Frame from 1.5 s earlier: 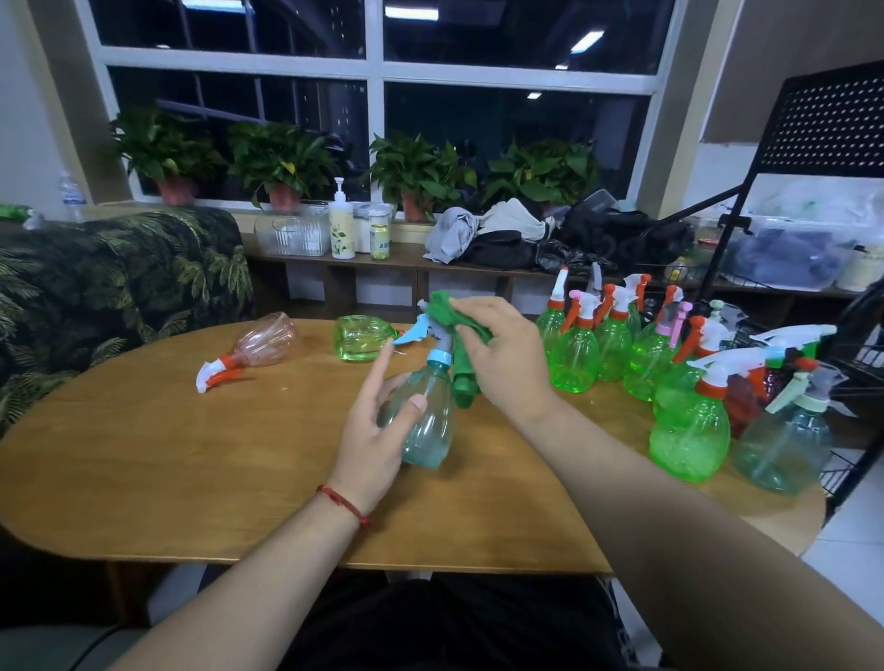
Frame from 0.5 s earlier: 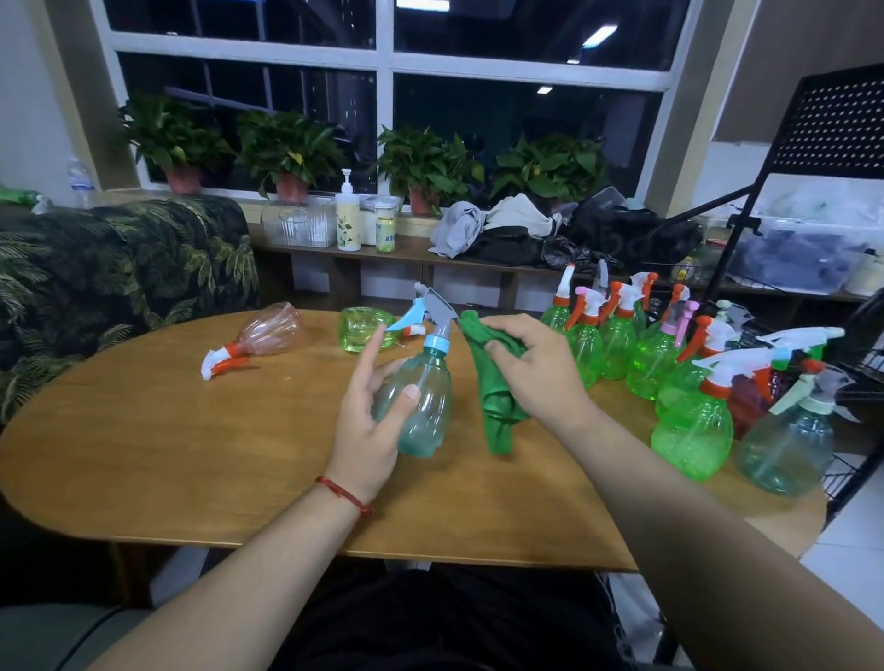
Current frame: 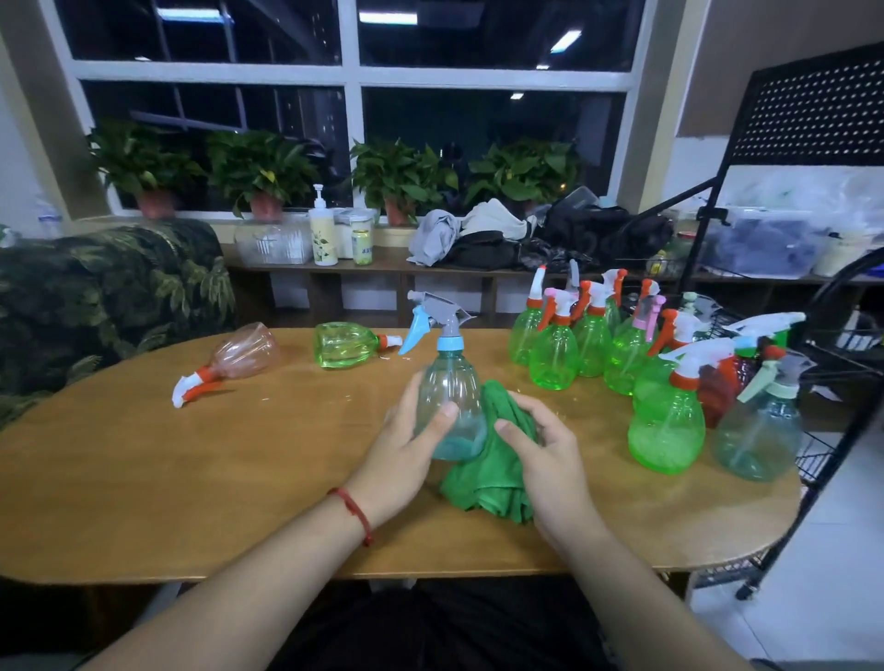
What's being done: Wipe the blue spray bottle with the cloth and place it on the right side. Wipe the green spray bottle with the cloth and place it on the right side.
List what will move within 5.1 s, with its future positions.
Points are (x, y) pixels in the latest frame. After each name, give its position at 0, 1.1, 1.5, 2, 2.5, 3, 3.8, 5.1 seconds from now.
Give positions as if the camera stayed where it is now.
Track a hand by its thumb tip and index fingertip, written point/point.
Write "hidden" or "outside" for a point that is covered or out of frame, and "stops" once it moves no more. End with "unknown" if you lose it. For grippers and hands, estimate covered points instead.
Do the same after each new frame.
blue spray bottle: (450, 393) (596, 361) stops
green spray bottle: (352, 344) (352, 344) (352, 344) (352, 344) (350, 343) (372, 366) (409, 398) (402, 410)
green cloth: (493, 463) (592, 458) (589, 459) (477, 390) (458, 406) (450, 424) (463, 446) (395, 381)
left hand: (459, 401)/(440, 361) (608, 383)/(566, 338) (569, 387)/(557, 362) (372, 353)/(372, 326) (344, 363)/(329, 326) (382, 380)/(348, 370) (442, 458)/(391, 363) (429, 449)/(388, 366)
right hand: (499, 426)/(499, 397) (621, 424)/(625, 403) (612, 424)/(618, 404) (489, 360)/(492, 342) (467, 380)/(467, 361) (450, 400)/(451, 375) (463, 412)/(449, 387) (426, 391)/(386, 381)

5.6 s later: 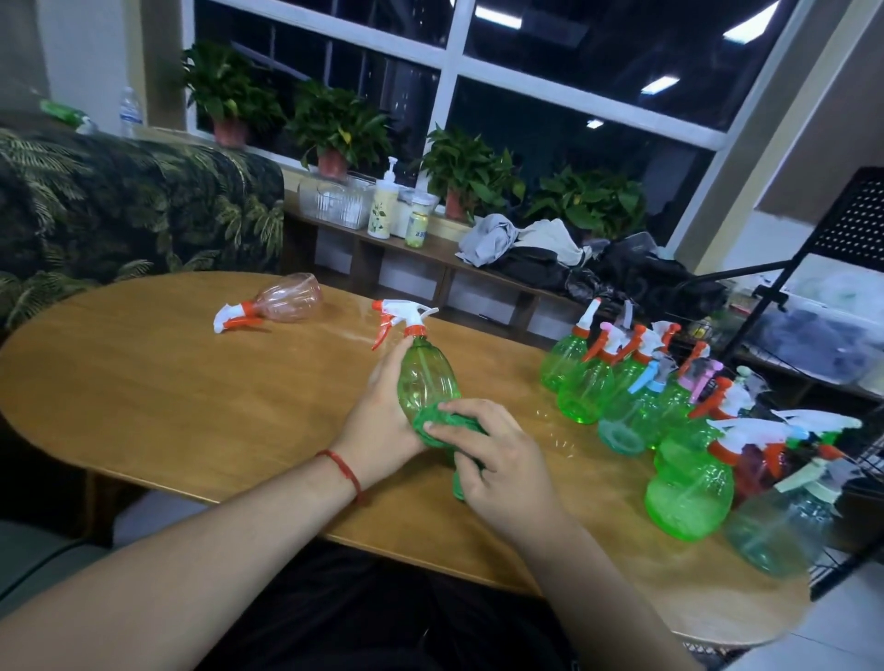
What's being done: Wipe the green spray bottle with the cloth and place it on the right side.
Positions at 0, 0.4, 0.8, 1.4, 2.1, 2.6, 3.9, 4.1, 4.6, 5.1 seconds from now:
green spray bottle: (425, 378) (437, 391) (440, 392) (423, 374) (444, 395) (434, 385) (441, 387) (425, 374) (446, 394) (458, 412)
green cloth: (445, 429) (460, 369) (463, 372) (456, 423) (486, 392) (471, 422) (482, 393) (467, 424) (486, 398) (498, 418)
left hand: (452, 426)/(413, 336) (467, 445)/(435, 344) (469, 445)/(436, 344) (457, 423)/(414, 333) (474, 455)/(444, 346) (467, 441)/(432, 342) (472, 434)/(433, 341) (463, 420)/(419, 336) (475, 449)/(442, 345) (478, 475)/(457, 360)
right hand: (468, 444)/(433, 425) (481, 380)/(439, 357) (482, 367)/(443, 342) (478, 441)/(431, 406) (489, 365)/(459, 339) (491, 419)/(455, 388) (494, 381)/(465, 346) (487, 408)/(454, 375) (495, 374)/(464, 343) (498, 395)/(475, 360)

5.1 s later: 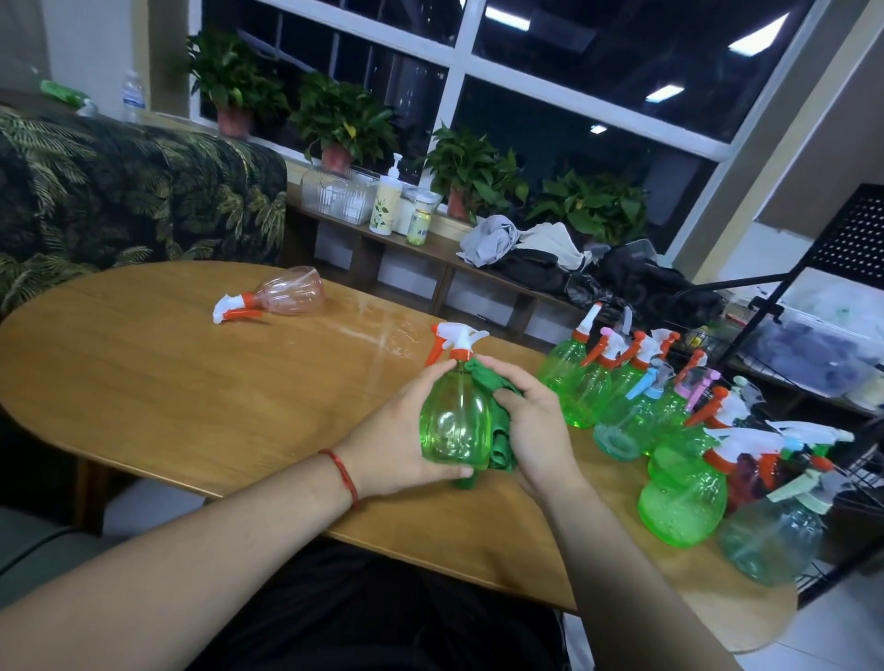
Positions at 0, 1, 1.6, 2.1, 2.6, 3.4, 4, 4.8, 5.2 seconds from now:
green spray bottle: (457, 411) (451, 399) (436, 386) (453, 396) (459, 410) (455, 409) (441, 385) (448, 396) (434, 382)
green cloth: (497, 419) (496, 408) (475, 442) (497, 410) (492, 399) (488, 392) (469, 439) (485, 392) (478, 427)
left hand: (476, 475)/(458, 360) (472, 454)/(447, 353) (466, 431)/(440, 348) (468, 443)/(449, 352) (483, 472)/(468, 357) (472, 468)/(457, 361) (454, 434)/(438, 351) (474, 448)/(445, 352) (468, 429)/(435, 350)
right hand: (498, 396)/(476, 360) (492, 381)/(472, 344) (496, 426)/(465, 393) (494, 382)/(477, 343) (503, 382)/(474, 348) (498, 374)/(465, 348) (491, 451)/(450, 428) (484, 365)/(459, 341) (461, 420)/(453, 399)

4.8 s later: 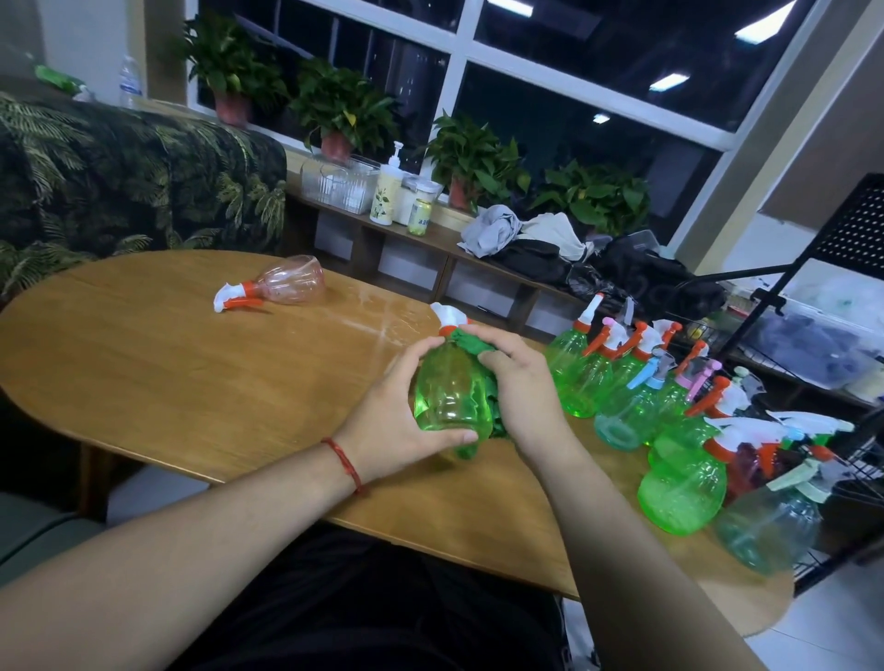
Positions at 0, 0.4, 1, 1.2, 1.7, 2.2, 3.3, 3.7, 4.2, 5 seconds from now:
green spray bottle: (450, 385) (436, 371) (445, 384) (456, 388) (467, 419) (457, 413) (472, 423) (474, 425) (447, 393) (443, 387)
green cloth: (488, 380) (481, 415) (484, 414) (497, 412) (500, 430) (497, 430) (502, 411) (502, 419) (484, 428) (481, 435)
left hand: (476, 436)/(447, 341) (470, 418)/(437, 339) (470, 421)/(446, 343) (472, 429)/(453, 352) (482, 474)/(474, 366) (470, 472)/(469, 371) (481, 488)/(482, 380) (485, 492)/(484, 380) (473, 434)/(446, 356) (474, 432)/(446, 351)
right hand: (487, 354)/(461, 329) (464, 408)/(455, 387) (470, 345)/(459, 333) (493, 357)/(478, 344) (498, 396)/(493, 380) (484, 406)/(479, 389) (506, 394)/(493, 373) (508, 408)/(491, 382) (491, 413)/(488, 378) (501, 414)/(485, 398)

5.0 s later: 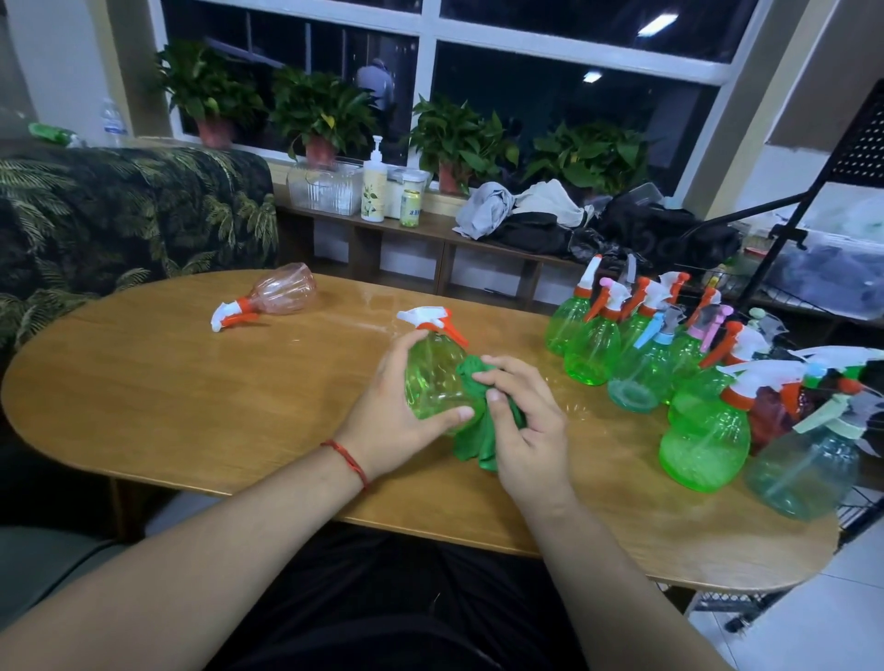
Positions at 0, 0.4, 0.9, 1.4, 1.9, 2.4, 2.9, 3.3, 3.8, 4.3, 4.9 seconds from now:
green spray bottle: (435, 372) (462, 391) (454, 390) (464, 394) (479, 417) (444, 371) (457, 364) (452, 369) (448, 364) (445, 366) (450, 358)
green cloth: (479, 415) (499, 417) (499, 421) (502, 397) (522, 439) (482, 437) (492, 425) (487, 423) (475, 383) (494, 387) (505, 402)
left hand: (472, 414)/(434, 336) (481, 440)/(453, 345) (482, 438)/(454, 338) (483, 450)/(464, 347) (491, 481)/(483, 360) (476, 414)/(435, 326) (487, 402)/(446, 323) (447, 343)/(438, 328) (444, 343)/(435, 333) (451, 354)/(429, 333) (472, 355)/(436, 318)
right hand: (497, 391)/(478, 378) (504, 372)/(492, 346) (498, 388)/(486, 365) (499, 382)/(486, 357) (507, 378)/(494, 354) (496, 387)/(489, 361) (502, 381)/(498, 351) (487, 382)/(497, 346) (491, 386)/(471, 362) (509, 374)/(505, 343) (524, 378)/(523, 346)

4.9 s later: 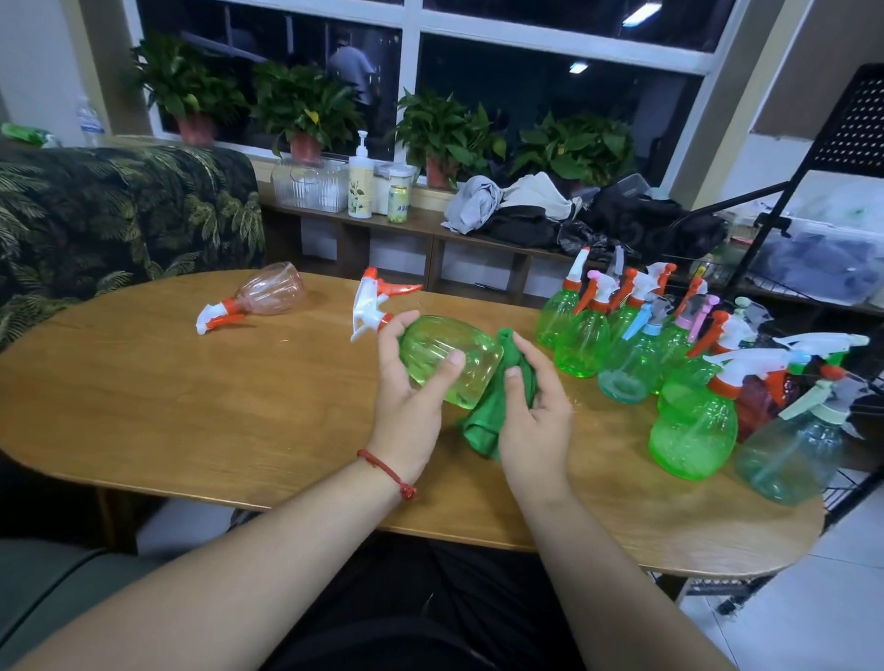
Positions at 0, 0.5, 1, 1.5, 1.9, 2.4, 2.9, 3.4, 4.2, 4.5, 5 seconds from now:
green spray bottle: (439, 356) (435, 353) (452, 377) (444, 381) (449, 379) (459, 385) (441, 365) (447, 367) (439, 354) (451, 368) (442, 371)
green cloth: (496, 398) (484, 411) (500, 379) (468, 307) (493, 343) (552, 365) (541, 362) (486, 412) (485, 403) (497, 402) (495, 385)
left hand: (461, 352)/(424, 316) (465, 375)/(426, 307) (470, 398)/(452, 328) (466, 402)/(452, 331) (466, 400)/(453, 332) (472, 413)/(467, 341) (461, 391)/(445, 324) (475, 386)/(435, 342) (440, 355)/(436, 346) (445, 352)/(437, 332) (459, 373)/(431, 318)
right hand: (513, 374)/(512, 341) (498, 381)/(498, 349) (511, 369)/(496, 346) (486, 338)/(464, 310) (500, 309)/(478, 286) (543, 301)/(511, 297) (549, 315)/(523, 300) (497, 376)/(492, 348) (494, 370)/(499, 353) (502, 368)/(500, 358) (503, 352)/(514, 336)

